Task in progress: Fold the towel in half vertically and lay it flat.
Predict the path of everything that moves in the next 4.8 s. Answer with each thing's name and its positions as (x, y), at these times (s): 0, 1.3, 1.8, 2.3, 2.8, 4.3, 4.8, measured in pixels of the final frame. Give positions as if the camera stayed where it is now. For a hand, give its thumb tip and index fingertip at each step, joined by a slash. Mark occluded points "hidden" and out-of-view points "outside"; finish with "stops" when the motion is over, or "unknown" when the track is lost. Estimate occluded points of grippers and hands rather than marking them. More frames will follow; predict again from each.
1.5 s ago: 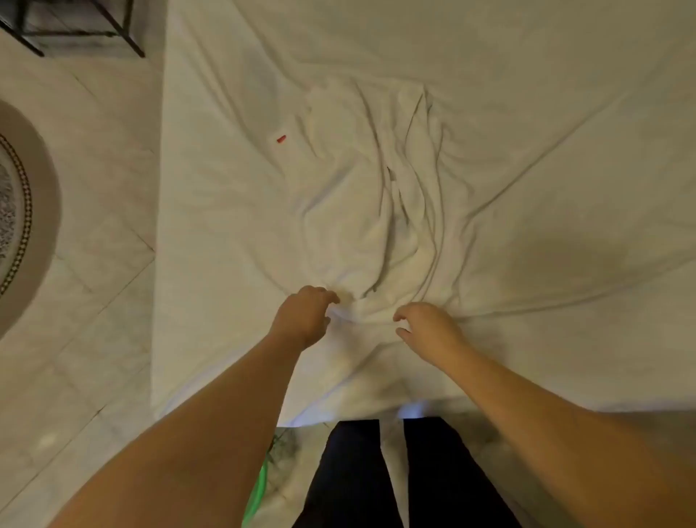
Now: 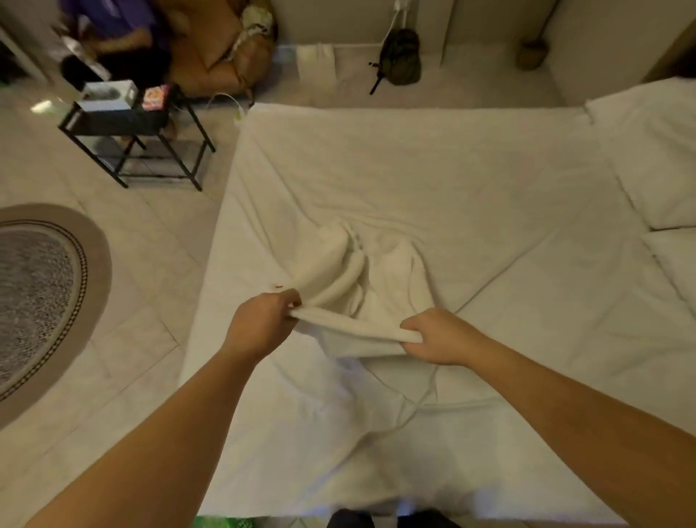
white towel: (357, 296) (354, 280) (377, 284) (367, 292) (366, 304) (356, 287) (348, 294)
left hand: (289, 316)/(297, 307) (201, 245)/(192, 266) (225, 256)/(215, 270) (234, 256)/(230, 254) (237, 277)/(243, 276) (259, 361)/(263, 362) (297, 388)/(298, 369)
right hand: (406, 345)/(419, 349) (532, 238)/(503, 241) (547, 228)/(521, 227) (522, 234)/(496, 233) (512, 252)/(491, 253) (464, 359)/(458, 351) (454, 378)/(447, 369)

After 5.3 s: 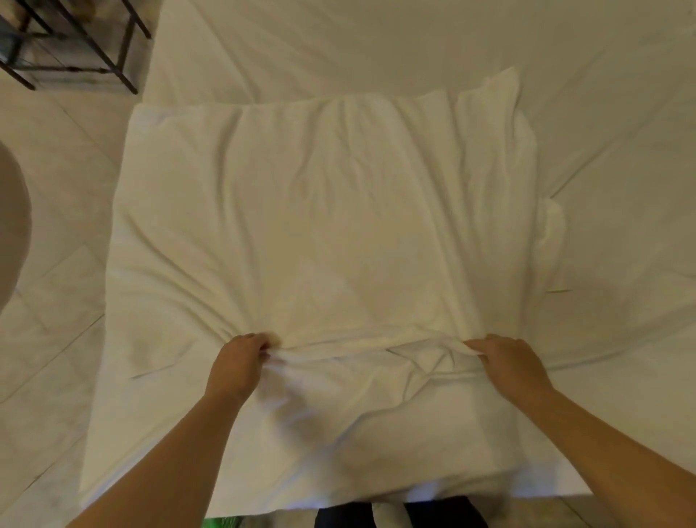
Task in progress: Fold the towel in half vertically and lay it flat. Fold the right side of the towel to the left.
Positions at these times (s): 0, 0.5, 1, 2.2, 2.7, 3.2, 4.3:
white towel: (332, 223) (335, 253) (357, 250) (489, 236) (501, 241) (501, 244) (472, 227)
left hand: (264, 358)/(274, 345) (248, 381)/(253, 378) (353, 279)/(354, 267) (550, 127)/(524, 98) (553, 134)/(532, 129) (538, 141)/(524, 141) (508, 25)/(494, 41)
right hand: (488, 352)/(466, 344) (494, 393)/(468, 374) (529, 330)/(522, 311) (576, 259)/(584, 258) (608, 292)/(612, 283) (613, 284)/(613, 274) (593, 318)/(602, 325)

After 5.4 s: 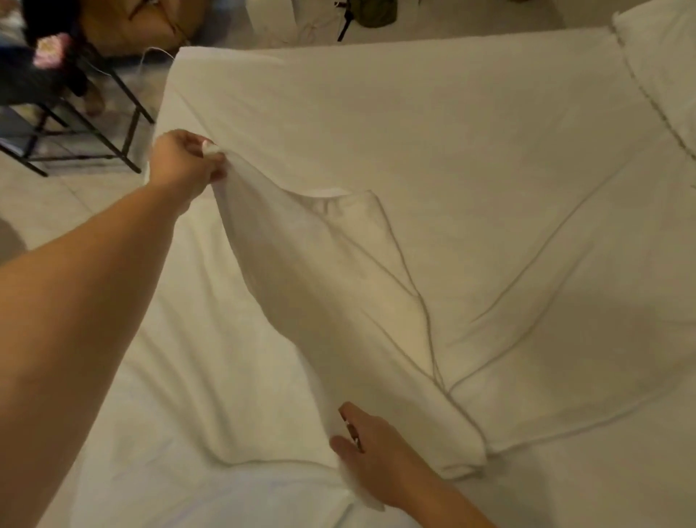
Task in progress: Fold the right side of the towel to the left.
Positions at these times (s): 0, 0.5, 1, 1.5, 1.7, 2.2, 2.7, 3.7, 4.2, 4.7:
white towel: (294, 327) (280, 332) (258, 339) (251, 346) (248, 344) (255, 342) (256, 340) (256, 340) (256, 340) (287, 337)
left hand: (225, 157)/(212, 151) (166, 166)/(160, 164) (106, 186)/(108, 182) (71, 198)/(72, 193) (66, 198)/(68, 193) (95, 226)/(94, 213) (109, 240)/(105, 225) (215, 215)/(207, 198) (303, 211)/(294, 199) (330, 210)/(309, 196)
right hand: (333, 434)/(347, 433) (217, 444)/(232, 436) (122, 445)/(141, 439) (84, 443)/(93, 439) (73, 437)/(83, 432) (90, 451)/(93, 433) (124, 445)/(122, 422) (291, 412)/(280, 389) (392, 413)/(384, 388) (381, 414)/(387, 410)

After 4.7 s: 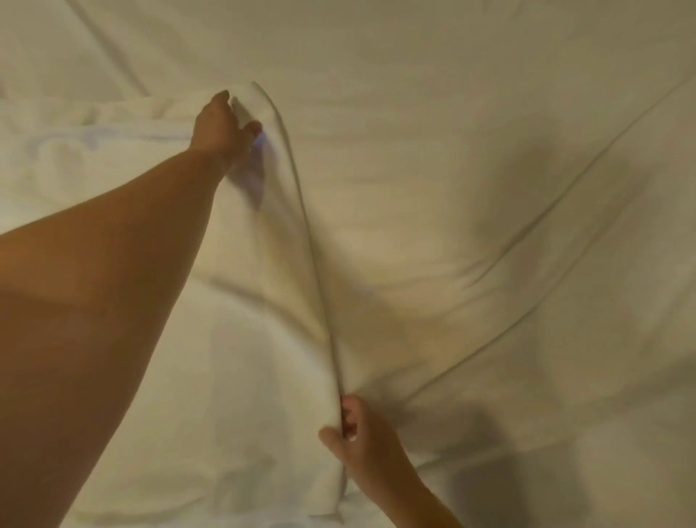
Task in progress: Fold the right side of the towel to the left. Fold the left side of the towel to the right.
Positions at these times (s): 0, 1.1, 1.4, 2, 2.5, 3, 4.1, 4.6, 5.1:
white towel: (212, 310) (225, 268) (295, 262) (412, 257) (402, 265) (396, 258) (346, 281) stops
left hand: (256, 123)/(222, 97) (292, 29)/(284, 13) (391, 22)/(382, 5) (548, 32)/(531, 17) (529, 80)/(506, 39) (512, 93)/(488, 66) (221, 243)/(200, 221) (228, 381)/(199, 360) (255, 417)/(227, 419)
right hand: (325, 433)/(336, 422) (418, 370)/(428, 376) (497, 370)/(505, 374) (598, 371)/(619, 380) (591, 364)/(617, 373) (586, 360)/(583, 345) (452, 383)/(459, 337) (463, 401)/(466, 355) (528, 388)/(536, 349)

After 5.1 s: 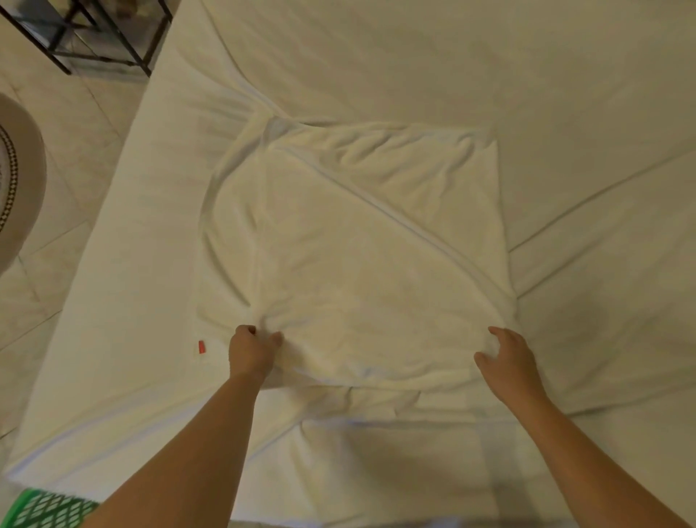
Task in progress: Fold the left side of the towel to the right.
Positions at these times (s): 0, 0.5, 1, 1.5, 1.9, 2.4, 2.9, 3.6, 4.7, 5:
white towel: (357, 256) (363, 256) (369, 257) (369, 257) (371, 252) (367, 251) (344, 239) (339, 244) stops
left hand: (279, 335)/(258, 335) (249, 341)/(246, 347) (258, 240)/(248, 238) (273, 142)/(262, 146) (275, 142)/(268, 148) (261, 133)/(260, 140) (218, 106)/(224, 111) (204, 153)/(202, 144) (215, 278)/(208, 264) (225, 315)/(218, 304)
right hand: (477, 359)/(490, 335) (494, 367)/(508, 346) (415, 338)/(423, 315) (261, 315)/(278, 314) (248, 324)/(270, 326) (255, 333)/(264, 329) (195, 289)/(204, 297) (184, 292)/(190, 281) (355, 323)/(370, 298) (424, 346)/(434, 325)

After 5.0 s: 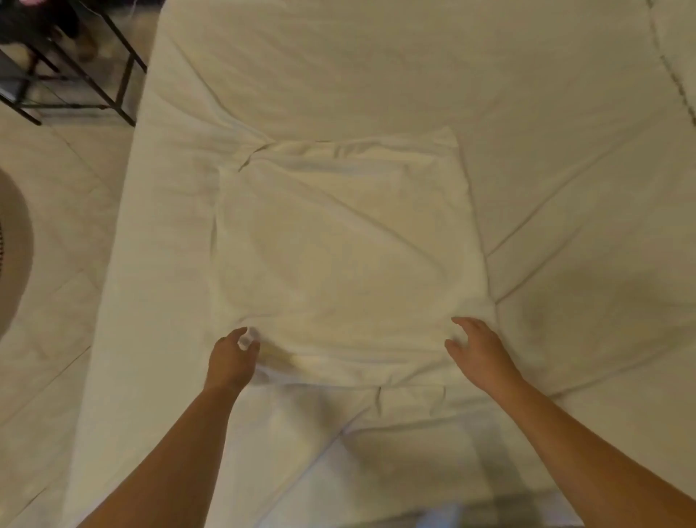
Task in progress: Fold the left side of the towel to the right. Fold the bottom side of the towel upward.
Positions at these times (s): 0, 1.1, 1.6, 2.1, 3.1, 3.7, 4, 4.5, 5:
white towel: (350, 259) (352, 260) (352, 265) (357, 295) (366, 330) (354, 277) (354, 258) (353, 246) (360, 249)
left hand: (256, 345)/(247, 335) (238, 370)/(231, 386) (219, 377)/(218, 381) (197, 426)/(196, 427) (191, 467)/(179, 454) (204, 308)/(199, 304) (206, 244)/(204, 241) (219, 202)/(219, 200) (260, 219)/(237, 205)
right hand: (448, 345)/(453, 323) (482, 362)/(494, 362) (499, 360)/(506, 361) (533, 398)/(538, 403) (558, 420)/(560, 430) (517, 267)/(514, 261) (493, 204)/(492, 204) (467, 170)/(462, 167) (451, 199)/(463, 182)

